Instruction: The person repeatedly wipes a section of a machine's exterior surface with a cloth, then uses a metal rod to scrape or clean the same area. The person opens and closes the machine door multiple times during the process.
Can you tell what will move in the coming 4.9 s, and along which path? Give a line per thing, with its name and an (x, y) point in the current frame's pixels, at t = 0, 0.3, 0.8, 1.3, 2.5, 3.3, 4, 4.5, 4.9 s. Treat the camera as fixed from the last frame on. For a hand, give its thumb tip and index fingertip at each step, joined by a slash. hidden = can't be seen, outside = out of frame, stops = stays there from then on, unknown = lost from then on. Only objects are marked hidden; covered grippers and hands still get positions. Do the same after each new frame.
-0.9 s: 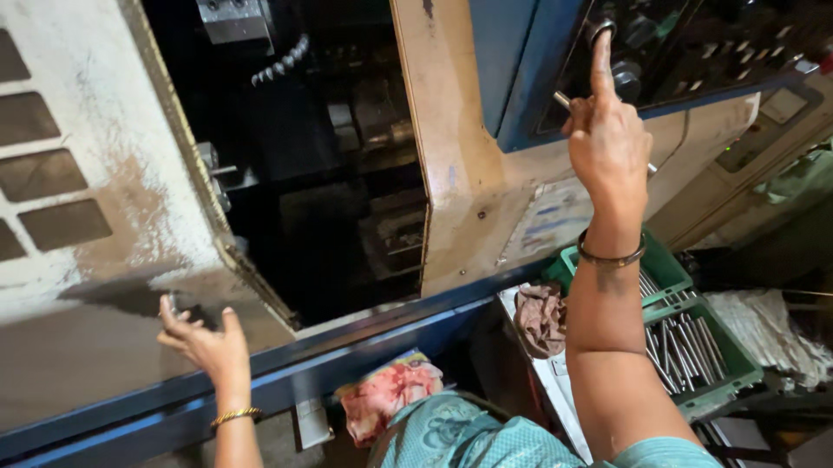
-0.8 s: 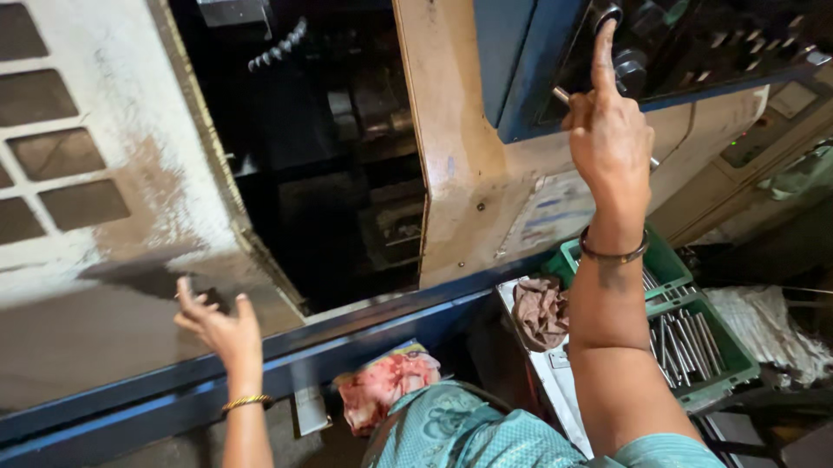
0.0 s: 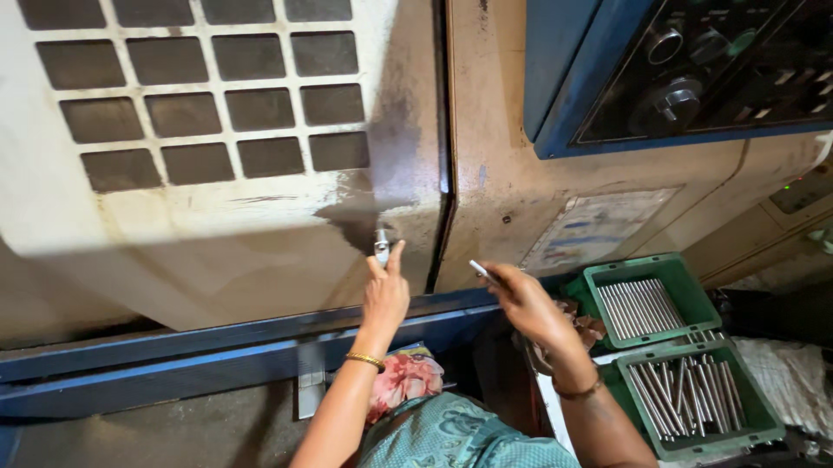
sliding machine door with grid window: (241, 175) (257, 179) (305, 211) stops
short steel rod: (501, 285) (709, 303) (386, 331) (371, 337) (386, 353) (438, 333) (556, 369) (557, 393) (551, 357)
left hand: (399, 275)/(400, 237) (421, 293)/(418, 250) (378, 374)/(380, 351) (372, 349)/(360, 330) (376, 350)/(372, 352) (438, 337)/(432, 327) (518, 397)/(520, 380) (538, 395)/(538, 381) (540, 355)/(537, 349)
right hand: (489, 286)/(482, 263) (758, 342)/(754, 305) (395, 332)/(374, 308) (375, 345)/(366, 334) (382, 354)/(373, 343) (436, 352)/(428, 340) (542, 365)/(541, 362) (546, 387)/(552, 377) (530, 365)/(541, 350)

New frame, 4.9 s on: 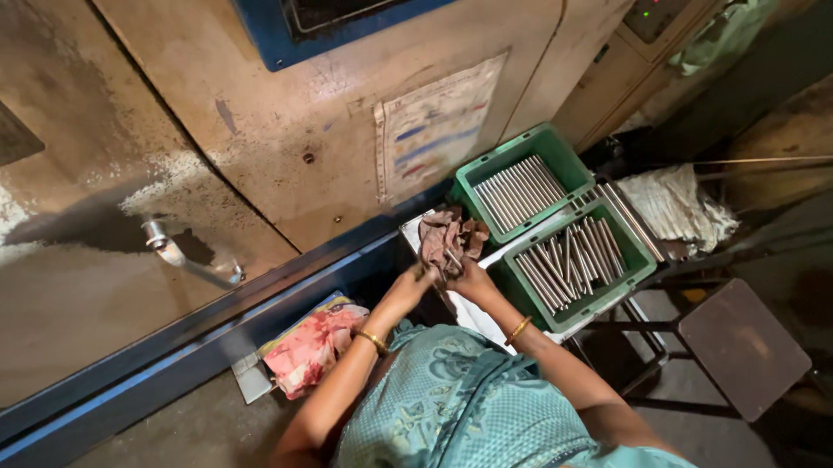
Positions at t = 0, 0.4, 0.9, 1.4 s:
short steel rod: (454, 263) (433, 241) (419, 262) (423, 261)
small metal gauge: (427, 273) (409, 253) (410, 263) (413, 262)
left hand: (439, 267)/(439, 259) (402, 224)/(415, 229) (402, 224)/(417, 246) (406, 224)/(417, 245)
right hand: (435, 278)/(445, 258) (439, 248)/(428, 248) (431, 266)/(426, 266) (432, 264)/(431, 264)

